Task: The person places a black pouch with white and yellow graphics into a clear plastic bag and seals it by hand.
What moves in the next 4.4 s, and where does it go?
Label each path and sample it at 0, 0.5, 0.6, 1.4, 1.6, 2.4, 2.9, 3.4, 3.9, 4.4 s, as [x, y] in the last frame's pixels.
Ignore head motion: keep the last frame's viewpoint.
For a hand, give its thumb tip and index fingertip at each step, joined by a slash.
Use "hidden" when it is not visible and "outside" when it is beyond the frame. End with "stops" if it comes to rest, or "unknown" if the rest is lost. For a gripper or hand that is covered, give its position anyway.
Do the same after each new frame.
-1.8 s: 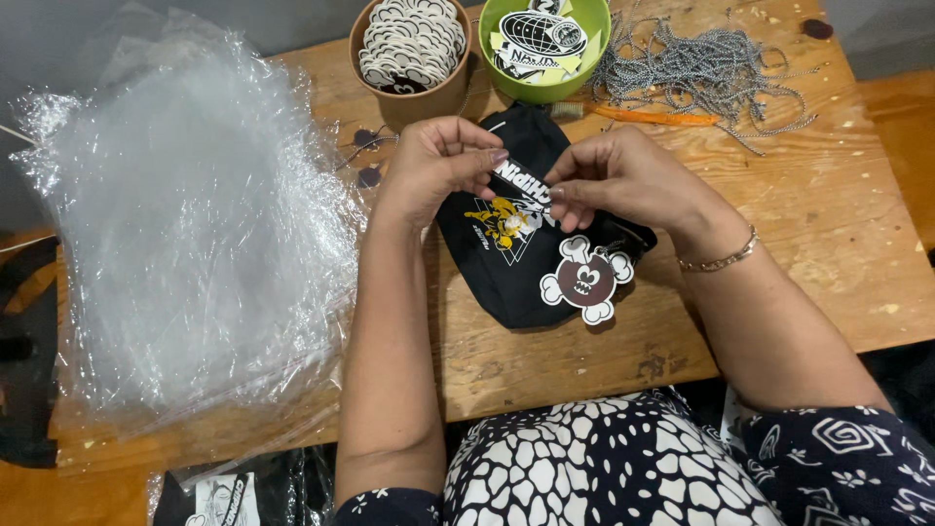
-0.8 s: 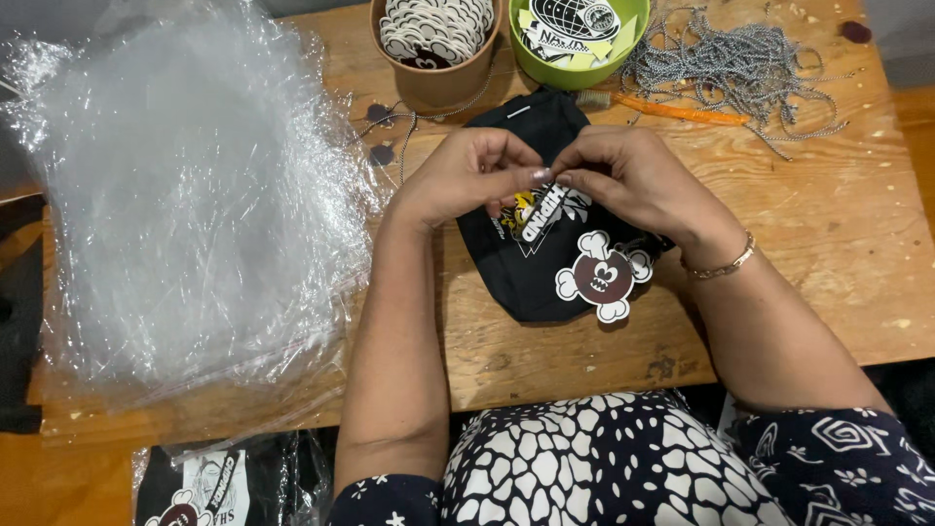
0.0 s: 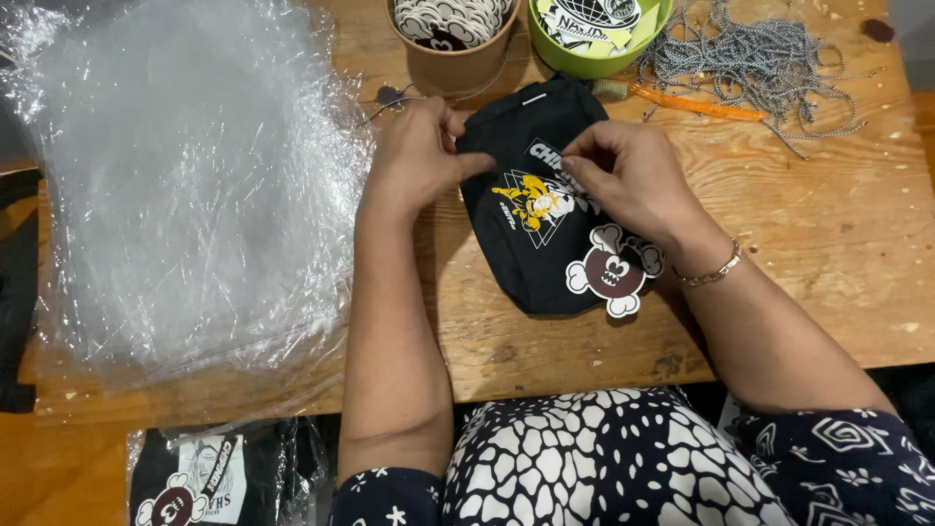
CHIPIND logo sticker: [555, 162] [523, 203] [521, 205] [509, 216] [508, 210] [506, 201] [503, 202] [501, 193] stops
left hand: [490, 168]/[457, 142] [502, 182]/[463, 139] [490, 178]/[462, 143] [504, 193]/[470, 150] [498, 192]/[467, 152] [494, 197]/[470, 150] [489, 193]/[467, 152] [502, 182]/[467, 150] [501, 179]/[468, 151] [502, 167]/[465, 153]
right hand: [565, 161]/[564, 164] [531, 205]/[528, 189] [529, 208]/[525, 193] [505, 226]/[511, 202] [501, 238]/[503, 204] [511, 232]/[509, 218] [498, 252]/[510, 231] [501, 236]/[516, 218] [511, 221]/[511, 192] [510, 224]/[499, 203]

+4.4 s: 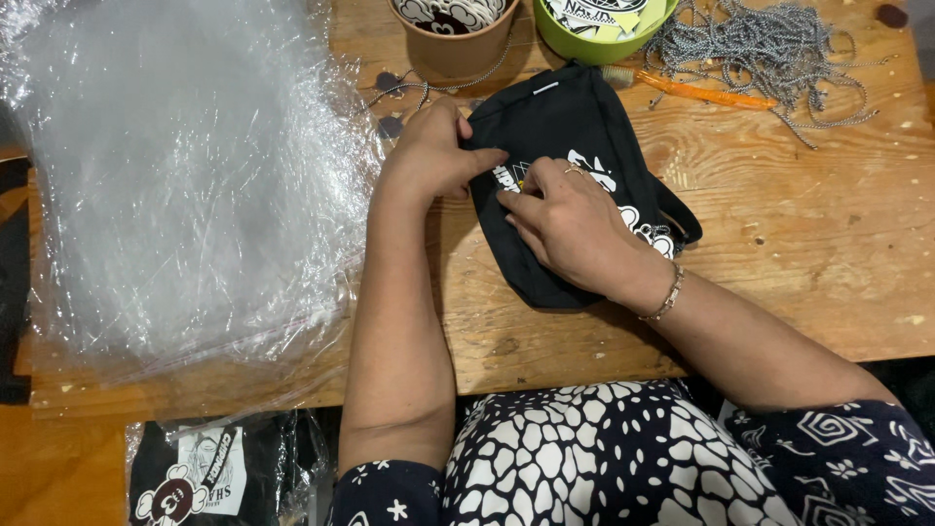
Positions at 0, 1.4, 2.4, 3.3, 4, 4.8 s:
left hand: [504, 156]/[466, 142] [511, 162]/[472, 140] [524, 191]/[479, 139] [507, 156]/[472, 142] stops
right hand: [511, 215]/[501, 193] [536, 193]/[532, 168] [590, 147]/[608, 103] [552, 174]/[559, 135] [510, 243]/[510, 193] [512, 232]/[514, 181]

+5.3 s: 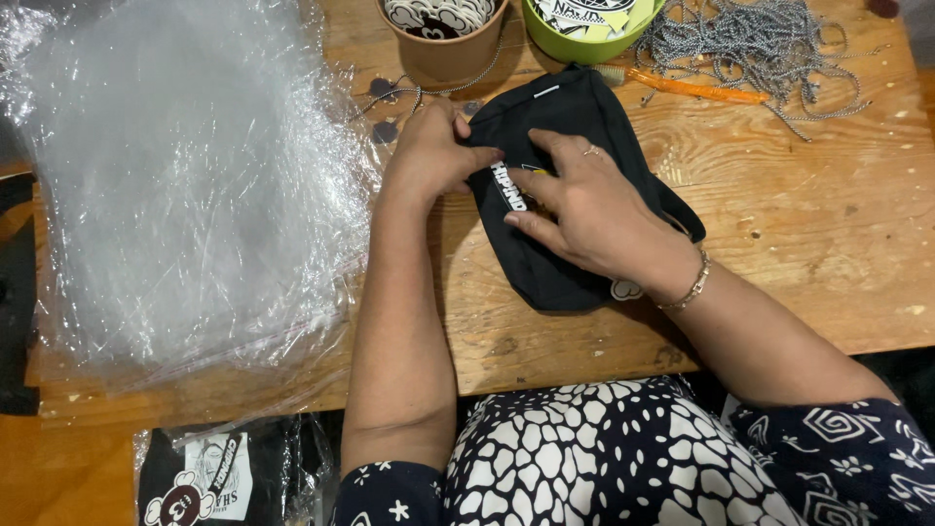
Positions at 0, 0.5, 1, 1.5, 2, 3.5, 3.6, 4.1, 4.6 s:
black pouch with graphics and skull tag: [561, 187] [567, 192] [601, 201] [601, 199] [593, 194] [605, 196] [604, 197] [644, 192] [643, 188]
CHIPIND logo sticker: [505, 183] [511, 183] [538, 178] [540, 172] [540, 172] [540, 172] [540, 172] [584, 181] [584, 183]
clear plastic bag: [197, 190] [197, 190] [197, 190] [197, 190] [192, 197] [237, 192] [249, 190] [373, 186] [369, 179]
left hand: [502, 156]/[465, 140] [514, 151]/[465, 120] [531, 151]/[510, 117] [401, 122]/[334, 88] [386, 203]/[322, 170] [372, 209]/[372, 207] [388, 197]/[389, 197] [502, 136]/[494, 130] [538, 190]/[509, 155]
right hand: [514, 220]/[514, 173] [590, 145]/[622, 68] [631, 146]/[674, 101] [647, 144]/[672, 85] [643, 136]/[666, 97] [648, 141]/[660, 96] [647, 141]/[661, 98] [692, 126]/[710, 62] [660, 141]/[673, 116]

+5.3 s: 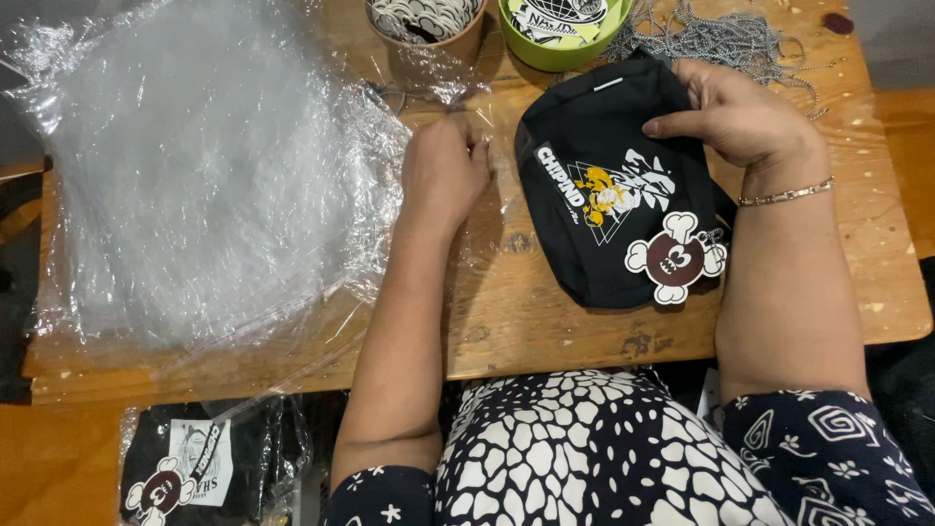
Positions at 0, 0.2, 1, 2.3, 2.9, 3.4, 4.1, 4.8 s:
black pouch with graphics and skull tag: [617, 181] [640, 172] [611, 202] [582, 171] stops
CHIPIND logo sticker: [560, 177] [583, 172] [551, 205] [534, 168] [528, 167] [522, 167] [521, 174] [524, 176]
clear plastic bag: [358, 158] [372, 143] [376, 150] [378, 152] [382, 150] stops
left hand: [475, 150]/[479, 166] [493, 104]/[489, 116] [498, 122]/[500, 133] [504, 128]/[483, 116] [530, 171]/[489, 116] [542, 186]/[511, 138] [537, 185]/[508, 145] [505, 150]/[484, 144]
right hand: [645, 132]/[627, 94] [672, 120]/[662, 86] [621, 148]/[613, 120] [598, 120]/[618, 91] stops

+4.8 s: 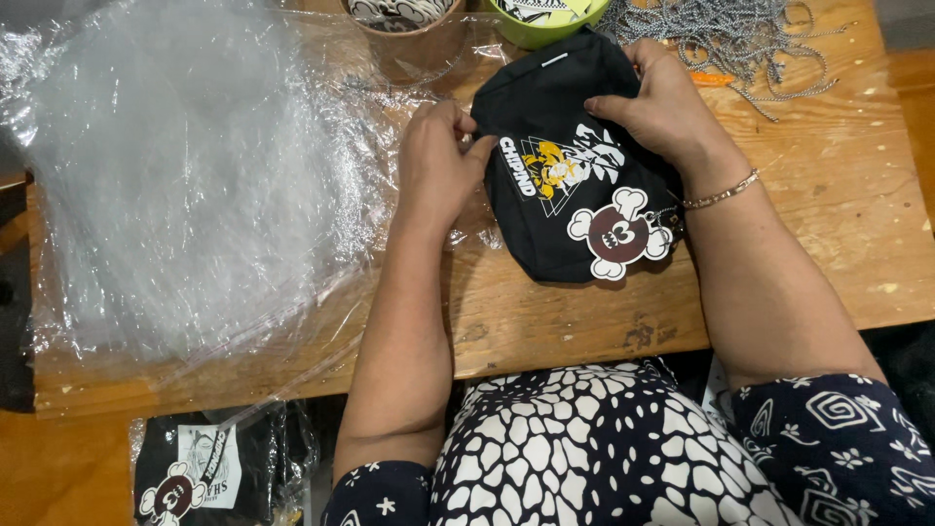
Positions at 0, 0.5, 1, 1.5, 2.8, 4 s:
black pouch with graphics and skull tag: [574, 158] [573, 148] [559, 154] [567, 164] [553, 154] [543, 145]
CHIPIND logo sticker: [517, 167] [512, 157] [497, 159] [501, 168] [491, 146] [489, 135]
clear plastic bag: [368, 143] [380, 144] [376, 145] [383, 142] [389, 137] [391, 126]
left hand: [495, 140]/[472, 135] [498, 168]/[482, 107] [495, 166]/[484, 112] [494, 177]/[478, 111] [495, 172]/[488, 165] [480, 219]/[464, 228]
right hand: [589, 105]/[608, 70] [589, 91]/[617, 59] [579, 100]/[599, 67] [582, 105]/[591, 39] [568, 76]/[585, 45] [596, 72]/[612, 54]

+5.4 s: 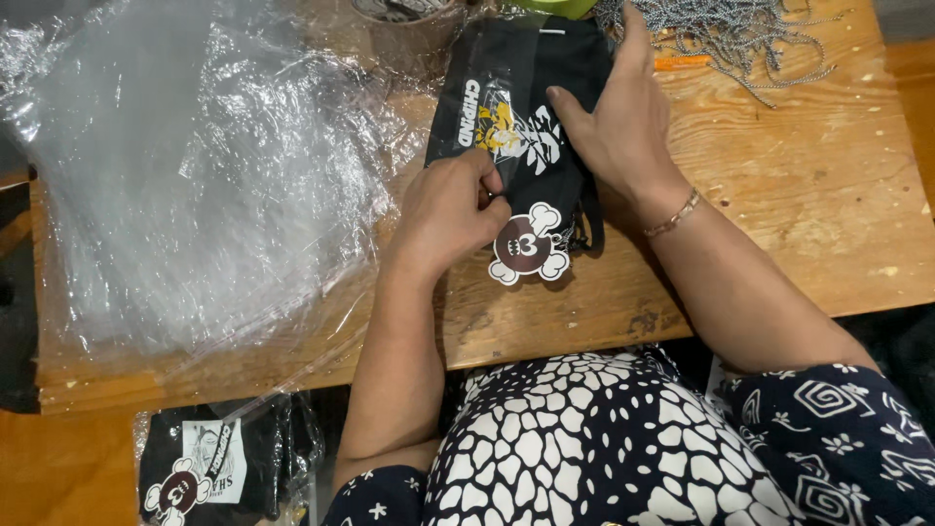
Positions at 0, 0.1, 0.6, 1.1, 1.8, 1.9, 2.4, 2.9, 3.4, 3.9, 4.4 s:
black pouch with graphics and skull tag: [522, 131] [519, 135] [519, 130] [515, 133] [514, 135] [517, 135] [488, 139] [472, 138] [475, 142] [481, 143] [488, 143]
CHIPIND logo sticker: [469, 114] [470, 115] [467, 111] [467, 111] [467, 111] [467, 111] [446, 129] [441, 113] [446, 111] [452, 113] [457, 118]
clear plastic bag: [387, 120] [385, 123] [389, 120] [386, 123] [388, 122] [391, 121] [396, 129] [388, 131] [388, 134] [393, 134] [399, 135]
left hand: [496, 205]/[494, 195] [496, 203]/[493, 194] [500, 209]/[494, 210] [505, 210]/[499, 210] [512, 167]/[501, 179] [514, 147]/[490, 137] [582, 185]/[523, 139] [488, 165]/[474, 143] [496, 169]/[483, 145] [501, 173]/[491, 147] [532, 183]/[508, 127]
right hand: [555, 91]/[633, 5] [549, 104]/[588, 60] [535, 222]/[544, 208] [538, 179]/[554, 162] [572, 114]/[612, 122] [596, 103]/[630, 111] [542, 132]/[547, 138] [566, 104]/[562, 55] [573, 140]/[534, 139] [561, 118]/[536, 59] [529, 116]/[544, 119]

